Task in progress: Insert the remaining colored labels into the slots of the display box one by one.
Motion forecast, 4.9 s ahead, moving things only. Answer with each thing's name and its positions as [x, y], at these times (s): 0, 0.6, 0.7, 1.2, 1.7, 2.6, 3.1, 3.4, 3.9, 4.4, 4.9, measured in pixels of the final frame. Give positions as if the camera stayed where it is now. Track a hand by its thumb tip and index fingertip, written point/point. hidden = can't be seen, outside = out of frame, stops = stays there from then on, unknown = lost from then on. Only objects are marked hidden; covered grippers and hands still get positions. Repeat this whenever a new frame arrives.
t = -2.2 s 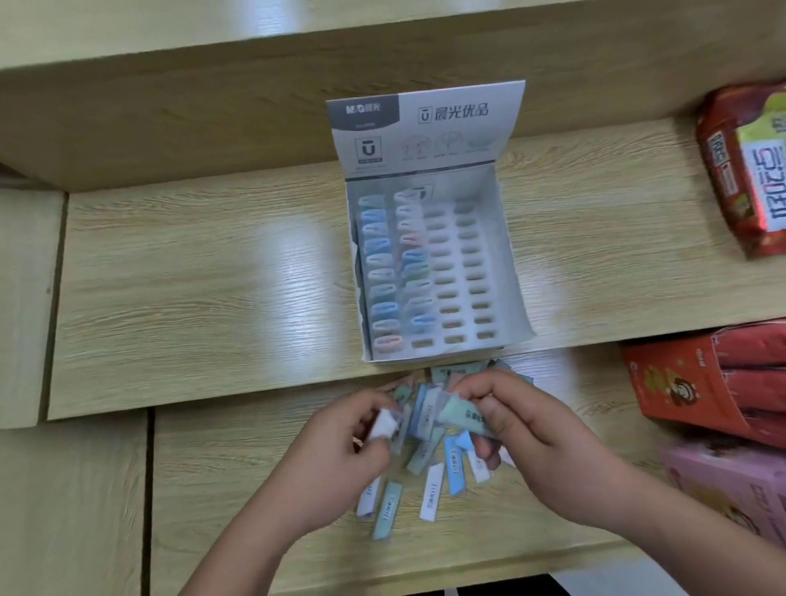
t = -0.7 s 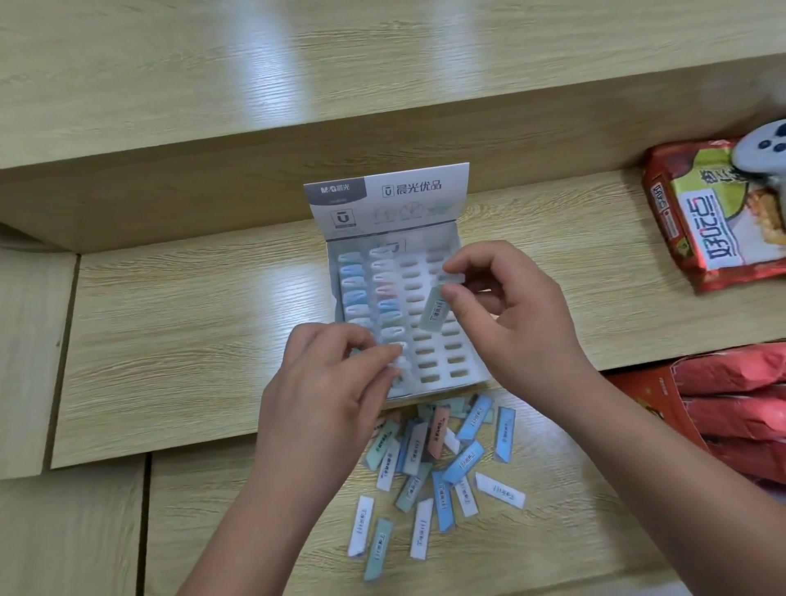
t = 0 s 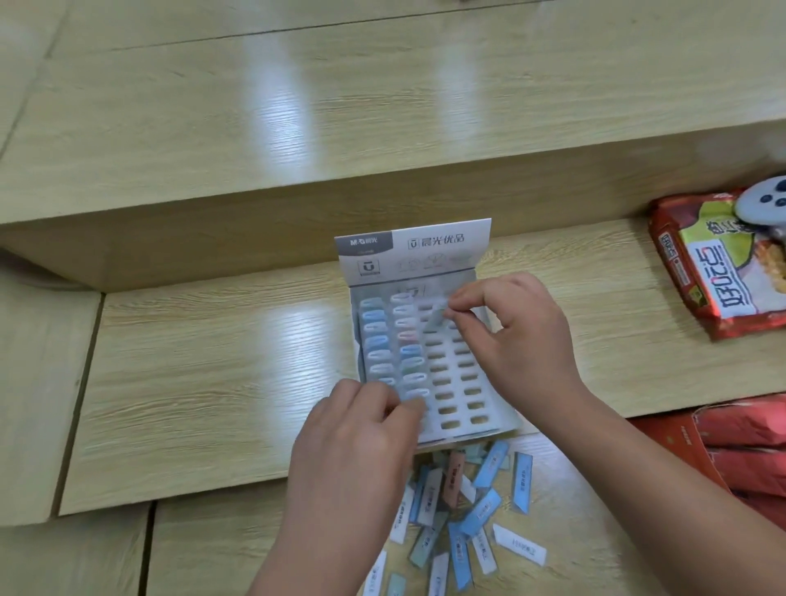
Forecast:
green label: [438, 316] [429, 296] stops
green label: [398, 497] [398, 497] [398, 497] [398, 497] [396, 488] [411, 468] [408, 330] [406, 326] [419, 315] [428, 308] [432, 315]
white label: [430, 496] [430, 496] [430, 496] [430, 496] [427, 508] [488, 482] [445, 305] [435, 305] [436, 311] hidden hidden
left hand: [405, 446]/[413, 417] [431, 439]/[427, 424] [428, 439]/[425, 424] [378, 515]/[373, 493] [394, 508]/[382, 490] [389, 475]/[396, 461] [403, 335]/[401, 318] [407, 330]/[405, 317] [420, 320]/[424, 303] [431, 314]/[436, 292] [423, 309]/[430, 302]
right hand: [452, 313]/[456, 307] [443, 294]/[440, 290] [441, 300]/[435, 296] [487, 454]/[469, 447] [452, 521]/[428, 491] [528, 469]/[484, 454] [462, 301]/[460, 287] [449, 304]/[448, 294] [449, 311]/[446, 308] [444, 316]/[437, 298] [450, 312]/[449, 303]

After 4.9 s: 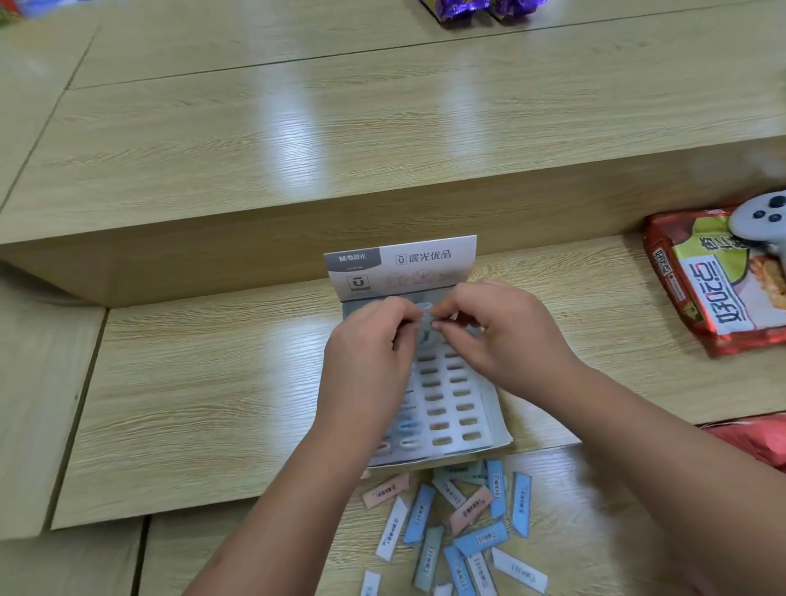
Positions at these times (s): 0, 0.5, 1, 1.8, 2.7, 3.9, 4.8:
white label: [370, 585] [370, 585] [370, 585] [359, 567] [422, 378] hidden hidden
green label: outside outside outside hidden [470, 349] [445, 347] hidden
left hand: [412, 324]/[419, 316] [403, 344]/[418, 330] outside/[330, 560] [354, 582]/[345, 583] [414, 380]/[423, 357] [432, 357]/[428, 357] [421, 378]/[426, 363]
right hand: [439, 326]/[438, 318] [447, 336]/[437, 329] [481, 561]/[463, 555] outside [479, 325]/[478, 315] [478, 323]/[457, 319] [473, 354]/[456, 346]

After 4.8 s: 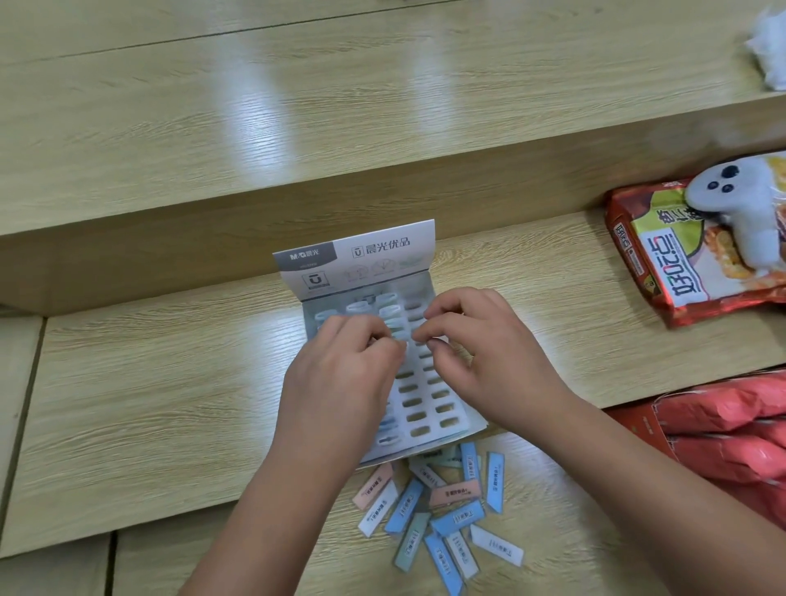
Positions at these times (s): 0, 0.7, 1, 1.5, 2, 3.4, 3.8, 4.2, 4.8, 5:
white label: outside outside outside [406, 592] [330, 411] [392, 374] [388, 375] [407, 382] stops
blue label: [443, 564] [443, 564] [443, 564] [461, 559] [468, 370] [401, 372] stops
left hand: [385, 370]/[389, 355] outside outside [413, 593]/[411, 582] [346, 412]/[347, 411] [400, 382]/[398, 353] [380, 384]/[385, 348] [335, 501]/[350, 488] [382, 527]/[362, 514] [385, 516]/[373, 497]
right hand: [436, 343]/[418, 336] [491, 593]/[481, 571] outside/[464, 590] [467, 572]/[470, 562] [504, 377]/[484, 352] [412, 366]/[412, 361] [419, 370]/[418, 368] [501, 451]/[472, 437] [444, 542]/[421, 519] [450, 538]/[426, 519]

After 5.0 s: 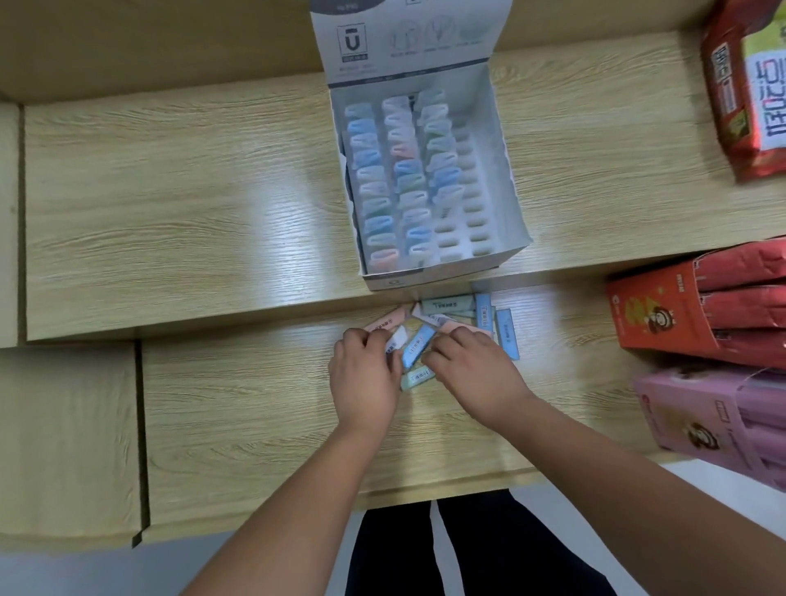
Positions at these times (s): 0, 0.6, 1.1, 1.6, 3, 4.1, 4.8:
white label: [395, 340] [395, 332] [420, 172] [430, 183] hidden [453, 229] [453, 229]
green label: [419, 376] [490, 304] [462, 191] hidden [453, 212] stops
blue label: [416, 347] [416, 347] [416, 347] [416, 347] [416, 347] [435, 348] [418, 326]
pink label: [467, 328] [467, 328] [467, 328] [467, 328] [467, 328] [456, 330] [524, 311]
left hand: [396, 355]/[385, 340] [387, 337]/[395, 322] [429, 185]/[436, 162] [434, 201]/[440, 183] [401, 224]/[410, 212] [442, 353]/[423, 334] [424, 331]/[416, 330]
right hand: [454, 379]/[434, 361] [521, 310]/[496, 290] [483, 196]/[479, 176] [481, 221]/[451, 201] [486, 224]/[480, 220] [454, 347]/[462, 327] [515, 315]/[523, 289]

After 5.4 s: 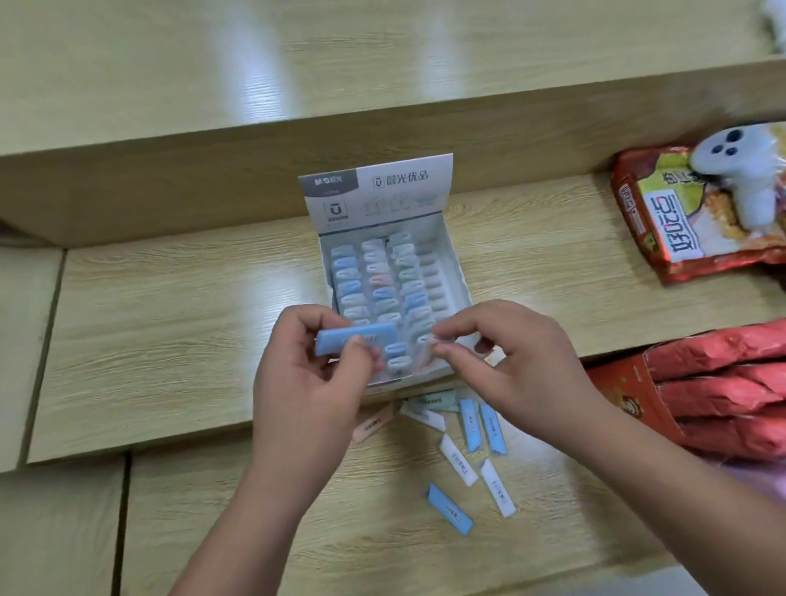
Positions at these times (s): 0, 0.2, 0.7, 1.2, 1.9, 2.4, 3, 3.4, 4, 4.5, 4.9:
blue label: [356, 338] [361, 334] [375, 335] [436, 262] [427, 234] stops
blue label: [450, 509] [450, 509] [450, 509] [450, 509] [450, 509] [450, 509] [450, 509] [446, 506] [455, 428] [393, 243] [399, 254]
white label: [497, 488] [497, 488] [497, 488] [497, 488] [497, 488] [497, 488] [497, 488] [494, 481] [510, 430] [462, 227] [431, 244]
left hand: [359, 340]/[349, 332] [362, 340]/[361, 323] [373, 343]/[377, 335] [416, 283]/[423, 264] [423, 298]/[413, 276] [413, 299]/[409, 273] [426, 493]/[419, 491] [455, 495]/[428, 498] [462, 435]/[459, 426] [397, 255]/[403, 244] [403, 261]/[409, 244]
right hand: [439, 346]/[433, 338] [440, 353]/[431, 344] [441, 355]/[443, 351] [462, 253]/[453, 230] [439, 224]/[439, 219] [478, 251]/[433, 230] [510, 491]/[511, 466] [487, 485]/[492, 465] [503, 426]/[506, 409] [472, 221]/[480, 201] [440, 242]/[440, 230]

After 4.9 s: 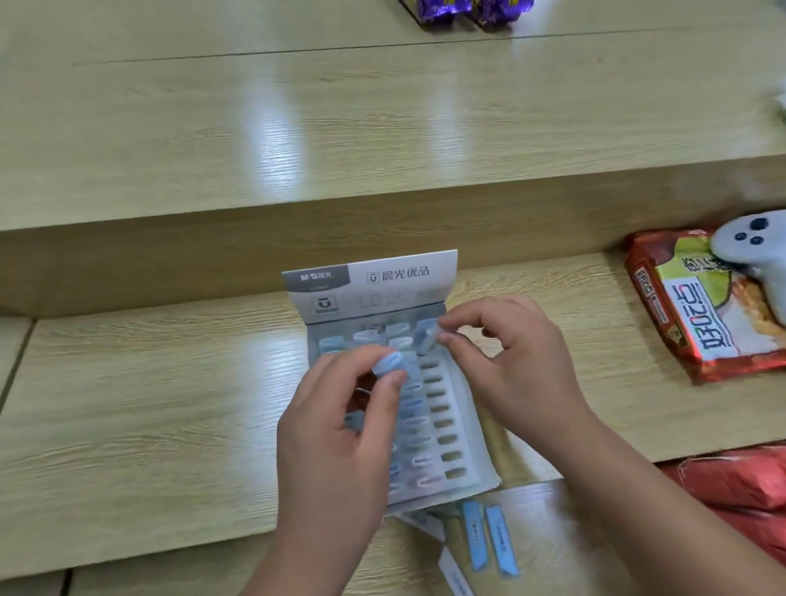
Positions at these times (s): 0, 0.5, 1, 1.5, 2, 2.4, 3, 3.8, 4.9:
blue label: [391, 365] [419, 339] [438, 333] [431, 348] [430, 360] [435, 359] [435, 359] [435, 359] hidden
pink label: hidden hidden hidden hidden hidden hidden [377, 525] [459, 546] [400, 355]
white label: [454, 574] [454, 574] [454, 574] [454, 574] [454, 574] [454, 574] [449, 557] [540, 422] [431, 358]
left hand: [395, 375]/[403, 356] [418, 349]/[432, 325] [389, 378]/[402, 351] [400, 388]/[406, 368] [391, 402]/[405, 368] [388, 536]/[403, 518] [377, 546]/[370, 516] [474, 550]/[479, 538] [407, 366]/[421, 349]
right hand: [441, 337]/[441, 324] [440, 336]/[423, 316] [454, 338]/[452, 319] [450, 344]/[449, 336] [455, 367]/[437, 349] [537, 503]/[522, 459] [433, 567]/[446, 536] [539, 425]/[552, 423] [448, 352]/[433, 338]

